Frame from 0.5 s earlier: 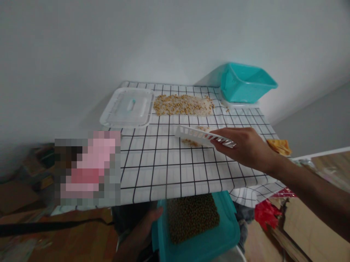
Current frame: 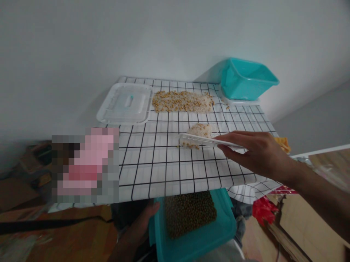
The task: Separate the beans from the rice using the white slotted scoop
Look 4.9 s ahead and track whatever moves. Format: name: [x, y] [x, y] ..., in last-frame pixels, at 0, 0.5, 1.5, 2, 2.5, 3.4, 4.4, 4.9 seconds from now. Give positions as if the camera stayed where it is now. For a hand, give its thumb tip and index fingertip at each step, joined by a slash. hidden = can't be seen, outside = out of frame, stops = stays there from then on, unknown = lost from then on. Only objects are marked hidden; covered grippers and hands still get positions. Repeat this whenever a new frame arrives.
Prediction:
white slotted scoop: [211, 142] [208, 147] [209, 148] [211, 184] [217, 176] [196, 144] [197, 149] [193, 164]
teal container with beans: [193, 221] [195, 224] [194, 224] [198, 224] [203, 223] [193, 225] [192, 223] [191, 223]
left hand: [161, 202]/[167, 197] [162, 203]/[167, 199] [164, 203]/[169, 199] [168, 200]/[172, 196] [173, 201]/[181, 198] [162, 205]/[168, 198] [162, 204]/[169, 199] [160, 204]/[167, 201]
right hand: [224, 149]/[214, 142] [223, 155]/[214, 147] [225, 155]/[216, 148] [238, 199]/[221, 187] [242, 190]/[229, 177] [210, 151]/[201, 144] [212, 158]/[202, 150] [216, 174]/[200, 165]

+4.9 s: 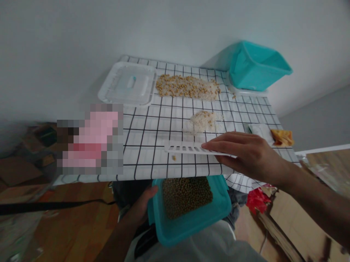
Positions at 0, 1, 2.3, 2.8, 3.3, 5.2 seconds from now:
white slotted scoop: [197, 146] [217, 186] hidden [223, 220] [233, 211] [215, 98]
teal container with beans: [189, 205] [191, 201] [193, 231] [198, 221] [179, 222] hidden
left hand: [160, 186]/[167, 185] [163, 185]/[172, 183] [170, 214]/[175, 191] [172, 219]/[173, 195] [152, 240]/[156, 216] unknown
right hand: [219, 158]/[204, 148] [240, 200]/[228, 189] unknown

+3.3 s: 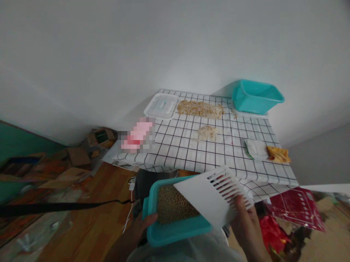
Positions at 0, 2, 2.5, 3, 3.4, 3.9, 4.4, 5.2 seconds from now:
white slotted scoop: [214, 195] [216, 117] [217, 119] [220, 125] [238, 133] [238, 138] [237, 139] [235, 143]
teal container with beans: [178, 209] hidden [192, 200] [197, 201] [200, 197] [201, 198] [200, 196] [199, 193]
right hand: [231, 192]/[219, 183] [225, 109]/[222, 116] [225, 114]/[224, 120] [229, 123]/[227, 127] [247, 132]/[244, 134] [249, 138]/[245, 140] [249, 139]/[246, 141] [247, 143]/[244, 145]

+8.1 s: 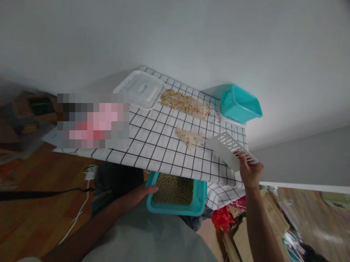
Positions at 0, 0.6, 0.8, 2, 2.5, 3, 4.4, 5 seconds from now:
white slotted scoop: [230, 151] [225, 160] [215, 165] [211, 151] [211, 152] [207, 161] [210, 155] [210, 159]
right hand: [240, 154]/[237, 154] [235, 164]/[233, 164] [224, 169]/[221, 169] [221, 154]/[218, 154] [221, 157]/[218, 158] [216, 168]/[214, 169] [219, 160]/[217, 161] [220, 163]/[216, 163]

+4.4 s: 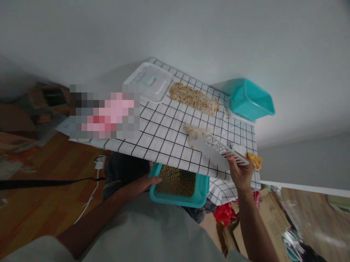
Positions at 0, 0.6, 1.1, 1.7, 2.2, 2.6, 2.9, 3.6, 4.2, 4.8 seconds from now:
white slotted scoop: [218, 151] [218, 155] [213, 164] [220, 159] [212, 128] [204, 125] [204, 130] [203, 139] [200, 146] [201, 148]
teal container with beans: [179, 186] [181, 186] [179, 187] [175, 187] [173, 187] stops
right hand: [228, 156]/[225, 157] [228, 160]/[224, 160] [222, 171]/[220, 171] [229, 165]/[226, 164] [222, 130]/[219, 131] [213, 126]/[210, 127] [213, 132]/[211, 133] [212, 144]/[210, 144] [205, 152]/[204, 153] [208, 154]/[206, 154]

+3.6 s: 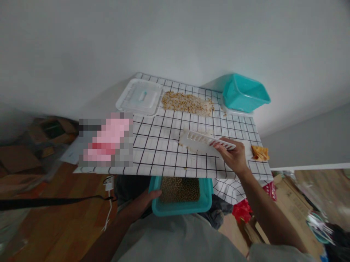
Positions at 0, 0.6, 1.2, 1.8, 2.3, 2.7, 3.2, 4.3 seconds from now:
white slotted scoop: [205, 143] [203, 151] [205, 152] [202, 163] [203, 169] [210, 168] [204, 160] [169, 168]
teal container with beans: [181, 194] [181, 195] [182, 195] [183, 195] [185, 195] [185, 196] [186, 197] [172, 199]
left hand: [160, 189]/[168, 184] [161, 190]/[170, 183] [163, 191]/[172, 186] [163, 191]/[173, 183] [167, 191]/[175, 183] [168, 192]/[177, 185] [167, 194]/[175, 184] [152, 198]/[161, 190]
right hand: [215, 147]/[213, 147] [210, 156]/[209, 157] [212, 157]/[211, 158] [212, 170]/[209, 170] [212, 177]/[209, 175] [218, 172]/[214, 173] [213, 164]/[209, 165] [178, 174]/[176, 174]

